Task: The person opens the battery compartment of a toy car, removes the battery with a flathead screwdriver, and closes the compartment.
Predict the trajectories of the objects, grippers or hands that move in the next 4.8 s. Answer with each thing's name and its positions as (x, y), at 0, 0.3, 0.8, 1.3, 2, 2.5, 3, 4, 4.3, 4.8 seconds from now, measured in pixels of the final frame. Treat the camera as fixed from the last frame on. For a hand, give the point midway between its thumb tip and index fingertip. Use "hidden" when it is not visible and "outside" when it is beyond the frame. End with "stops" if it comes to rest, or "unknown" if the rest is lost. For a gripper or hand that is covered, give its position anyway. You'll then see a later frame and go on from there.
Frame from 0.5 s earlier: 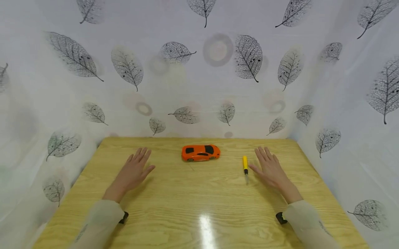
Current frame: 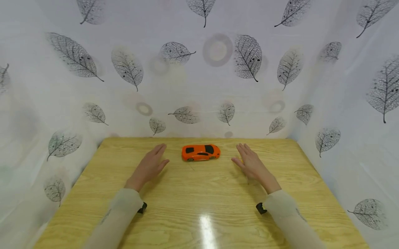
orange toy car: (201, 153) (201, 153) (201, 153) (200, 152) (200, 152) (200, 153) (200, 156) (202, 163) (201, 165) (202, 169)
left hand: (167, 153) (174, 151) (183, 150) (187, 151) (188, 151) (188, 153) (188, 155) (188, 164) (188, 165) (187, 169)
right hand: (235, 152) (227, 151) (218, 150) (213, 151) (214, 151) (214, 153) (214, 155) (216, 163) (216, 165) (217, 169)

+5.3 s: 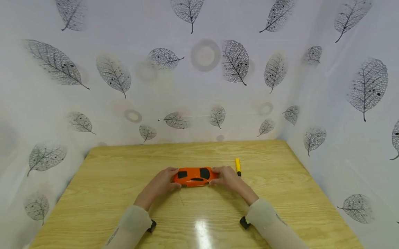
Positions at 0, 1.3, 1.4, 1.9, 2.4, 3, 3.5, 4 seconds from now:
orange toy car: (195, 176) (196, 190) (197, 191) (197, 195) (198, 198) (197, 197) stops
left hand: (180, 178) (180, 191) (180, 193) (181, 197) (181, 200) (179, 199) (180, 199) (180, 194)
right hand: (210, 177) (212, 190) (213, 192) (213, 195) (214, 198) (214, 198) (215, 197) (215, 195)

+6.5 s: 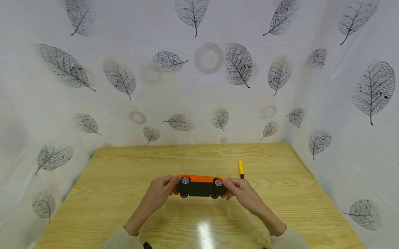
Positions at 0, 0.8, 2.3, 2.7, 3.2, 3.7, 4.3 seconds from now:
left hand: (180, 183) (179, 180) (183, 182) (184, 187) stops

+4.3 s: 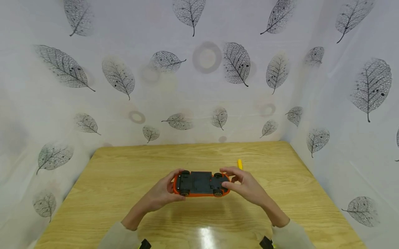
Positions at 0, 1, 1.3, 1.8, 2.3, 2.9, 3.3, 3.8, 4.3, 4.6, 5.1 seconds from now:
black battery cover: (201, 182) (201, 186) (202, 185) (200, 184) (202, 182) (202, 182) (202, 182) (208, 174) (216, 168) (223, 163) (237, 159)
right hand: (221, 178) (212, 189) (212, 190) (208, 183) (208, 176) (205, 180) (205, 182) (212, 175) (220, 168) (228, 165) (243, 161)

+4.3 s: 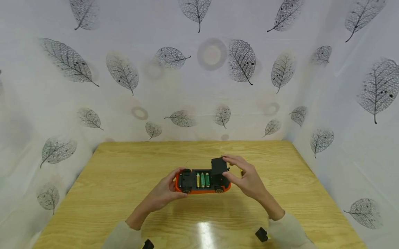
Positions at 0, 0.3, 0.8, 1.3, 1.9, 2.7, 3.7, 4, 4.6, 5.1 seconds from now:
black battery cover: (219, 166) (226, 162) (240, 158) (252, 157) (266, 158) (274, 159) (267, 160) (267, 161) (264, 164) (264, 164)
right hand: (223, 167) (231, 164) (246, 160) (257, 160) (271, 160) (278, 161) (271, 160) (269, 161) (267, 165) (267, 167)

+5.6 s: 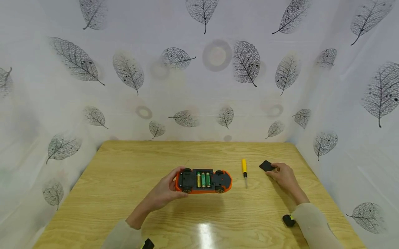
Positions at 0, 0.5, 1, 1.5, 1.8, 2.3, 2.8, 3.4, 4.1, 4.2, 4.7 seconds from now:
yellow-handled screwdriver: (245, 172) (245, 172) (245, 172) (245, 172) (245, 172) (245, 172) (245, 171) (247, 172) (247, 166) (248, 164) (247, 157)
right hand: (269, 169) (267, 163) (261, 161) (253, 162) (248, 162) (245, 164) (243, 168) (245, 165) (246, 159) (247, 157) (248, 149)

